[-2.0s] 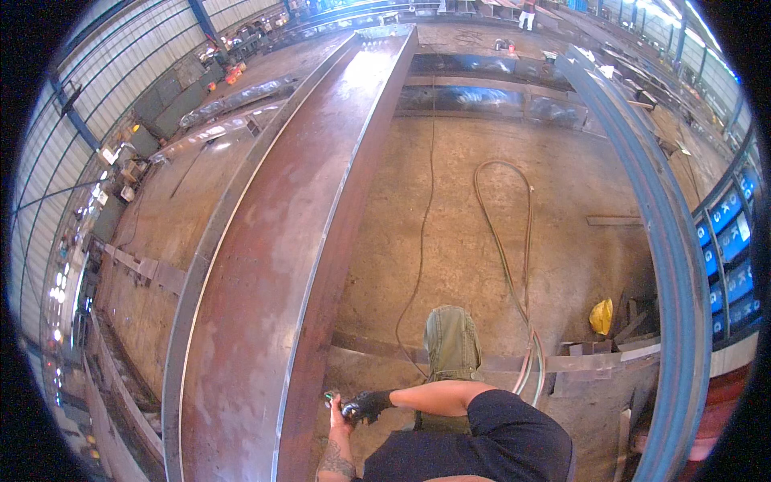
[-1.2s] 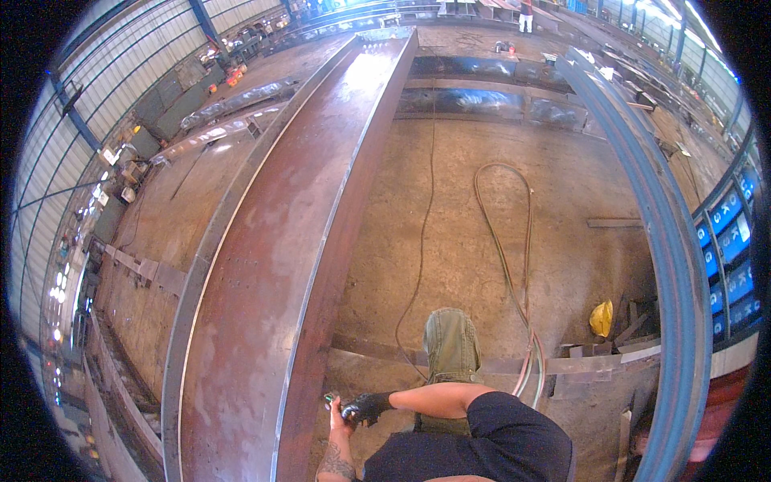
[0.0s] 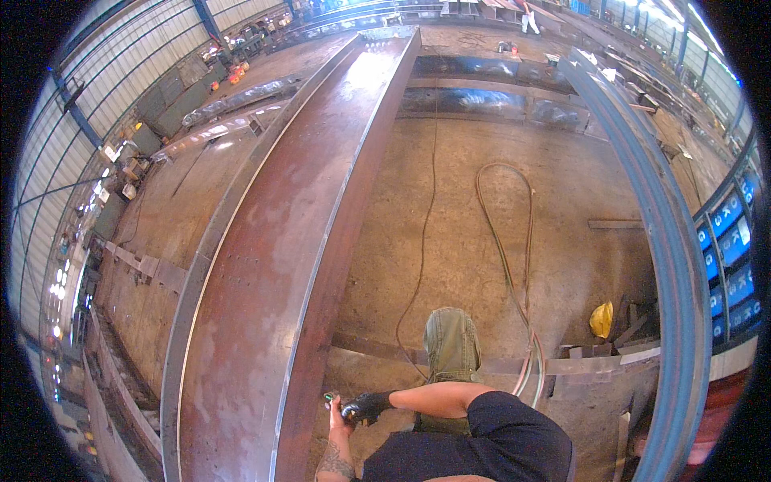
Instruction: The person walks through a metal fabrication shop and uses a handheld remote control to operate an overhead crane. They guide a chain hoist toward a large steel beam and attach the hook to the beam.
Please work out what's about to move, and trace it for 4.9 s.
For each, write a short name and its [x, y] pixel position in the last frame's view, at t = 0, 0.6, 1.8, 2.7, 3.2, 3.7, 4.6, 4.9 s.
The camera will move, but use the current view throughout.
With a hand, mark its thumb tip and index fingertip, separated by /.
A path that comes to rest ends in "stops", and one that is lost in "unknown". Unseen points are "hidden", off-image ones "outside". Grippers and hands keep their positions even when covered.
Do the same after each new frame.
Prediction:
left hand: [337, 397]/[344, 396] [338, 395]/[345, 395] [336, 396]/[345, 397] [322, 389]/[331, 388] [331, 394]/[338, 395] stops

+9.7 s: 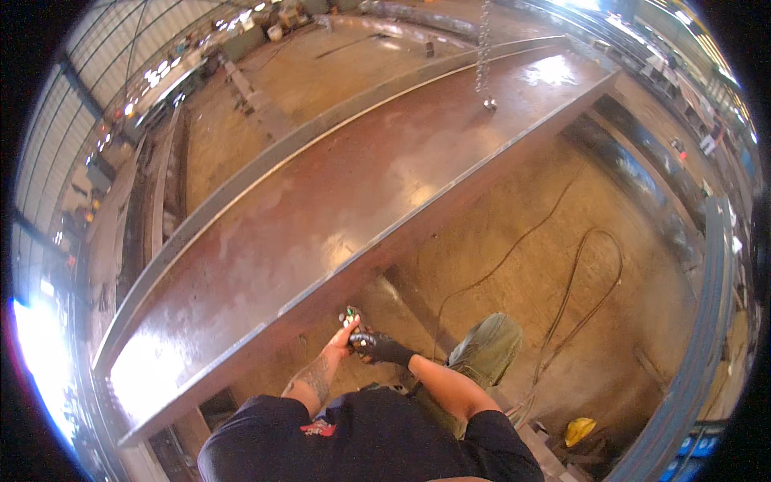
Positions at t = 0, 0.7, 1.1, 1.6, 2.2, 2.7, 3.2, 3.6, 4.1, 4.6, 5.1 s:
crane remote control with buttons: [353, 328] [332, 364] [327, 396] [345, 362] [413, 267] [460, 217] [535, 215] [527, 209] [538, 210] [533, 200] [518, 207]
steel lifting chain with hook: [481, 60] [481, 60] [481, 60] [481, 60] [481, 60] [481, 60] [481, 60] [348, 152] [351, 118] [407, 148] [432, 172]
left hand: [355, 320]/[362, 326] [341, 354]/[337, 360] [333, 386]/[331, 390] [360, 354]/[353, 356] [430, 260]/[406, 259] [475, 206]/[448, 206] [533, 191]/[522, 202] [384, 174]/[360, 189] [370, 145]/[363, 160] [387, 152]/[387, 164] [418, 198]/[408, 208]
right hand: [357, 356]/[349, 342] [434, 272]/[420, 275] [532, 258]/[516, 247] [554, 305]/[550, 302] [545, 305]/[546, 301] [582, 258]/[578, 257] [539, 204]/[525, 204] [532, 189]/[518, 198] [537, 197]/[531, 199] [525, 189]/[527, 195] [509, 198]/[510, 205]

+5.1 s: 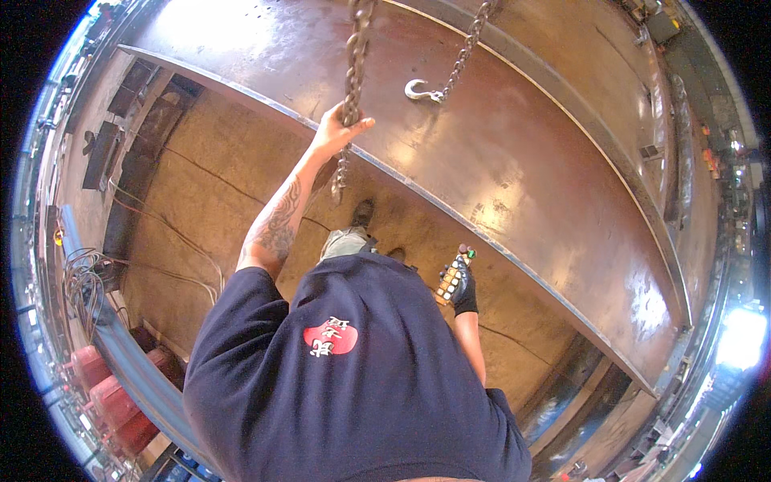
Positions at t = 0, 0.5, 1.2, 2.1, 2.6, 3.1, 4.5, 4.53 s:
crane remote control with buttons: [453, 276] [443, 294] [418, 288] [417, 275] [414, 275] [404, 285] [402, 290] [403, 291]
steel lifting chain with hook: [352, 106] [333, 23] [339, 20] [282, 73] [311, 44] [279, 46] [324, 85] [324, 85]
left hand: [372, 125]/[361, 120] [377, 102]/[362, 101] [356, 99]/[349, 95] [315, 140]/[317, 136] [295, 99]/[295, 96] [271, 110]/[270, 106] [314, 171]/[311, 160] [323, 176]/[324, 161]
right hand: [461, 261]/[454, 265] [435, 284]/[439, 287] [415, 277]/[419, 285] [416, 259]/[428, 264] [415, 258]/[425, 267] [411, 265]/[411, 288] [412, 272]/[411, 289] [412, 271]/[411, 288]

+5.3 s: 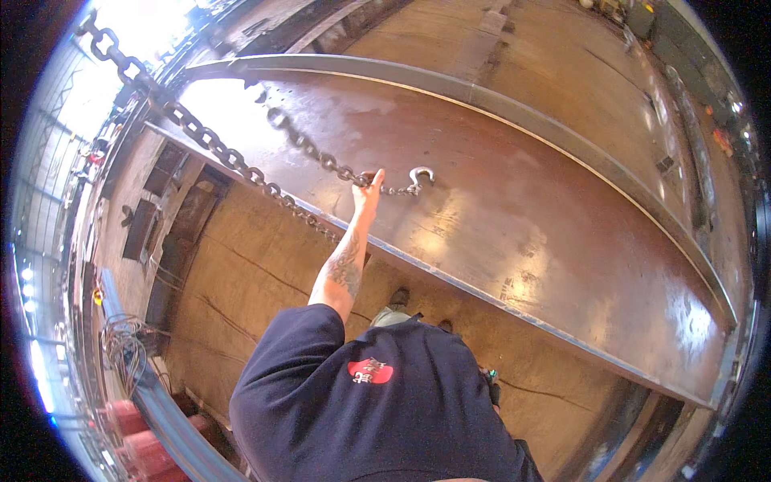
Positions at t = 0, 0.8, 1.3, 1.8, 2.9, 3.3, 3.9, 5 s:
crane remote control with buttons: [492, 383] [481, 403] [496, 388] [493, 386] [493, 379] [492, 383] [482, 383] [447, 369]
steel lifting chain with hook: [343, 172] [393, 212] [461, 204] [425, 311] [430, 314] [467, 300] [477, 306] [420, 304]
left hand: [381, 171]/[379, 174] [398, 215]/[397, 222] [432, 201]/[429, 210] [342, 246]/[369, 257] [432, 274]/[426, 282] [473, 304]/[465, 308] [480, 318]/[466, 317] [444, 293]/[441, 294]
right hand: [489, 370]/[490, 370] [487, 387]/[488, 395] [498, 377]/[503, 374] [493, 372]/[499, 376] [491, 368]/[491, 368] [487, 370]/[488, 373] [485, 372]/[483, 367] [455, 357]/[456, 350]

